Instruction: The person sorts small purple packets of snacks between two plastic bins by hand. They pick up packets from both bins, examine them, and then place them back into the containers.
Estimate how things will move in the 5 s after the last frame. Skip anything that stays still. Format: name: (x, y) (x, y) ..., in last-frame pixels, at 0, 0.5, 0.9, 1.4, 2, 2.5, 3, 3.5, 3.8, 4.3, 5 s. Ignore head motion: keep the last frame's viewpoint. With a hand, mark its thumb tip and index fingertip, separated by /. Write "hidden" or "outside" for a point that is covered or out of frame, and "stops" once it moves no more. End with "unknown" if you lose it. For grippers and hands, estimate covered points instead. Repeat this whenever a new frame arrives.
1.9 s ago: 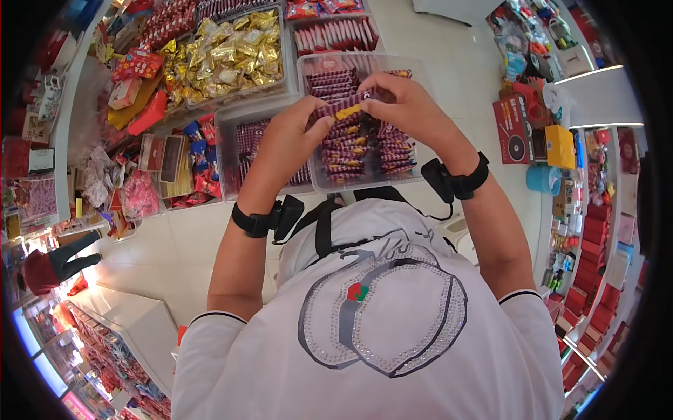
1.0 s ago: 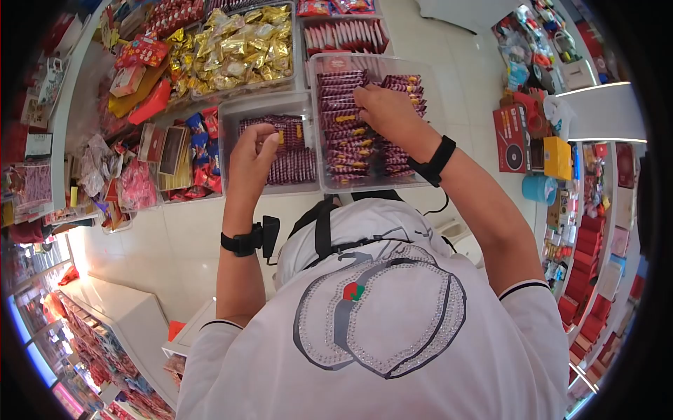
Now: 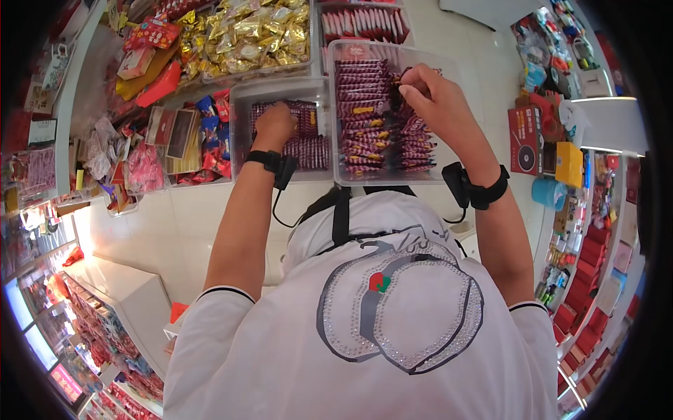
purple Costa snack packet: hidden hidden (289, 114) (330, 115) (362, 109) (363, 108) (360, 103) hidden hidden hidden hidden
purple Costa snack packet: hidden hidden hidden (303, 113) (324, 95) (287, 103) (289, 111) (303, 108) (329, 112) (349, 124) (363, 110)
left hand: (297, 119)/(282, 114) (297, 123)/(280, 116) (293, 121)/(281, 123) (330, 127)/(320, 106) (340, 108)/(332, 95) (298, 108)/(295, 109) (296, 115)/(296, 118) (300, 114)/(303, 112) (323, 117)/(324, 109) (336, 122)/(334, 108) (287, 111)/(285, 103)
right hand: (405, 89)/(408, 84) (413, 93)/(415, 91) (400, 98)/(403, 95) (331, 102)/(325, 83) (376, 109)/(374, 97) (383, 109)/(381, 100) (380, 111)/(378, 98) (379, 96)/(383, 86) (352, 93)/(347, 82) (366, 104)/(359, 97) (383, 103)/(384, 98)

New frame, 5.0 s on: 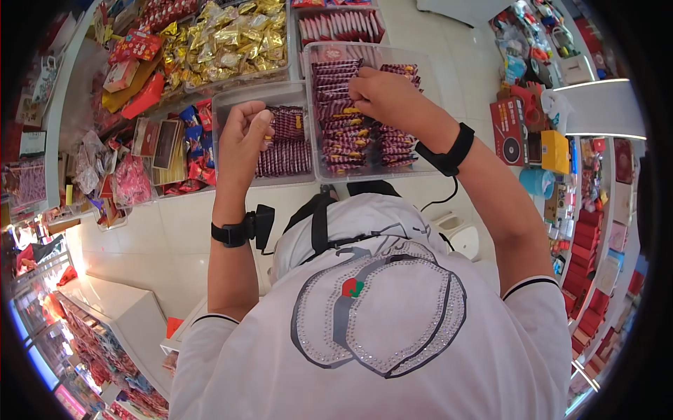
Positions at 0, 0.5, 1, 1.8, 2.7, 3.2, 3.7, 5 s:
purple Costa snack packet: hidden hidden hidden hidden (294, 118) (366, 143) (358, 116) (345, 111)
purple Costa snack packet: hidden hidden hidden hidden (267, 111) (324, 110) (284, 153) (299, 145)
left hand: (265, 113)/(264, 106) (262, 132)/(260, 127) (256, 123)/(254, 122) (272, 135)/(247, 123) (293, 124)/(284, 112) (346, 123)/(331, 113) (300, 149)/(296, 151) (310, 148)/(310, 151)
right hand: (360, 100)/(360, 95) (345, 110)/(345, 102) (348, 99)/(354, 92) (380, 121)/(384, 120) (373, 114)/(368, 95) (385, 129)/(378, 118) (376, 115)/(378, 108) (369, 112)/(365, 111)

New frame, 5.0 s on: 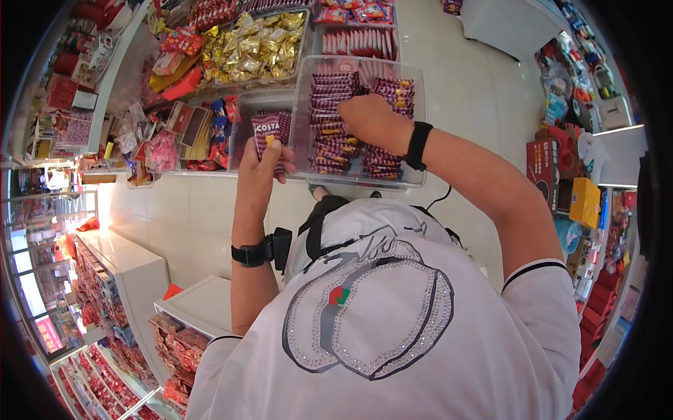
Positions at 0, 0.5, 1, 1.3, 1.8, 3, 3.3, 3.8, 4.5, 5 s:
purple Costa snack packet: (268, 138) (310, 126) (326, 117) (329, 116) (324, 117) hidden hidden hidden hidden hidden
left hand: (275, 141)/(279, 144) (307, 138)/(301, 130) (313, 120)/(304, 104) (270, 132)/(263, 122) (270, 148)/(264, 141) (293, 118)/(288, 115) (303, 121)/(300, 122) (308, 126)/(299, 121) (296, 115)/(294, 119) (282, 111)/(288, 103)
right hand: (353, 121)/(351, 119) (333, 106)/(327, 95) (341, 120)/(341, 111) (346, 123)/(343, 115) (345, 125)/(342, 115) (367, 111)/(361, 110) (358, 109)/(357, 110) (364, 113)/(362, 115) (396, 110)/(392, 111) (309, 89)/(309, 81)

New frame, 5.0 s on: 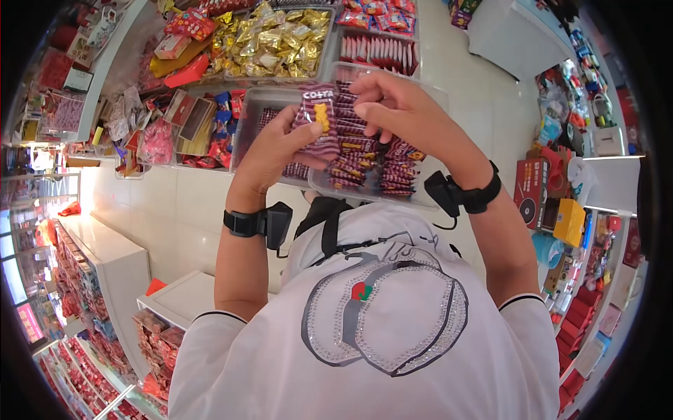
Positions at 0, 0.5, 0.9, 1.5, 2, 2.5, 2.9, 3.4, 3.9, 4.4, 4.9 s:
purple Costa snack packet: (320, 117) (353, 136) (359, 154) (350, 141) (350, 137) (349, 133) (351, 131) hidden hidden hidden hidden
purple Costa snack packet: hidden (336, 125) (322, 116) (289, 134) (295, 135) (303, 136) (316, 138) (334, 149) (346, 148) (342, 143) (343, 141)
purple Costa snack packet: hidden (319, 118) (298, 114) (267, 133) (273, 132) (281, 133) (294, 132) (304, 129) (289, 113) (276, 126) (281, 126)
left hand: (321, 125)/(320, 113) (338, 131)/(334, 119) (318, 119)/(316, 117) (287, 136)/(288, 134) (292, 137)/(293, 136) (301, 141)/(300, 141) (313, 142)/(309, 140) (319, 138)/(314, 137) (297, 118)/(297, 125) (283, 131)/(286, 138) (287, 132)/(290, 141)
right hand: (360, 108)/(354, 96) (365, 121)/(366, 112) (374, 138)/(370, 127) (365, 149)/(369, 140) (370, 144)/(367, 136) (368, 149)/(367, 129) (363, 144)/(366, 125) (348, 136)/(346, 130) (352, 146)/(357, 143) (357, 152)/(357, 140) (362, 142)/(358, 138)

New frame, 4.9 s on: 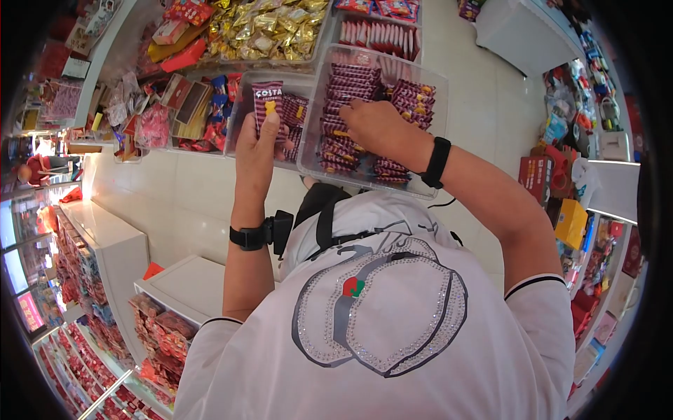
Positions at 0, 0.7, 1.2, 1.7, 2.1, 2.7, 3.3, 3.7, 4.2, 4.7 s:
purple Costa snack packet: (269, 107) (310, 114) (344, 127) (335, 126) hidden hidden hidden hidden hidden hidden
left hand: (275, 113)/(278, 122) (305, 124)/(301, 118) (338, 143)/(337, 130) (298, 129)/(291, 113) (280, 146)/(270, 133) (270, 146)/(263, 138) (259, 124)/(256, 122) (296, 114)/(290, 111) (315, 120)/(307, 111) (312, 120)/(307, 117)
right hand: (355, 126)/(352, 121) (366, 118)/(372, 110) (360, 139)/(364, 128) (357, 137)/(357, 133) (351, 136)/(352, 131) (353, 140)/(355, 130) (357, 113)/(370, 113) (362, 130)/(374, 134) (377, 149)/(385, 158) (383, 155)/(390, 164)

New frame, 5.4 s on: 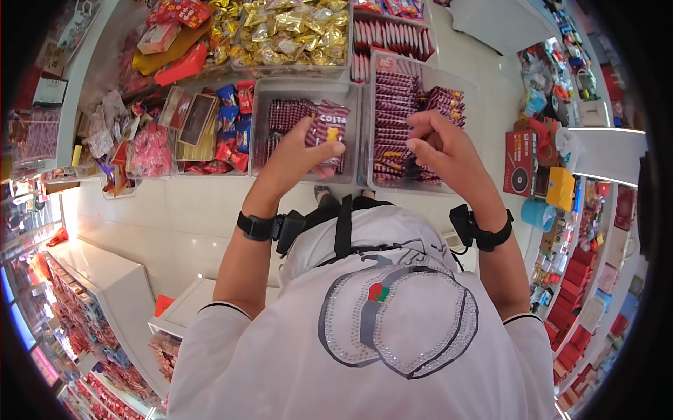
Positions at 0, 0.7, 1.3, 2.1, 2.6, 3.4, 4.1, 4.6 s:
purple Costa snack packet: (331, 131) (400, 172) (435, 142) (397, 159) (397, 159) hidden hidden hidden
purple Costa snack packet: (316, 128) (385, 149) (309, 116) (309, 120) (324, 126) (408, 160) (395, 158) (396, 153)
left hand: (343, 145)/(331, 133) (399, 176)/(389, 154) (321, 124)/(316, 127) (321, 127)/(316, 133) (333, 132)/(327, 134) (406, 170)/(399, 155) (333, 137)/(329, 136) (326, 133)/(321, 135)
right hand: (411, 142)/(411, 128) (418, 162)/(414, 143) (450, 149)/(450, 137) (412, 157)/(415, 150) (411, 158)/(416, 147) (424, 162)/(421, 149) (411, 165)/(412, 155) (413, 161)/(413, 148)

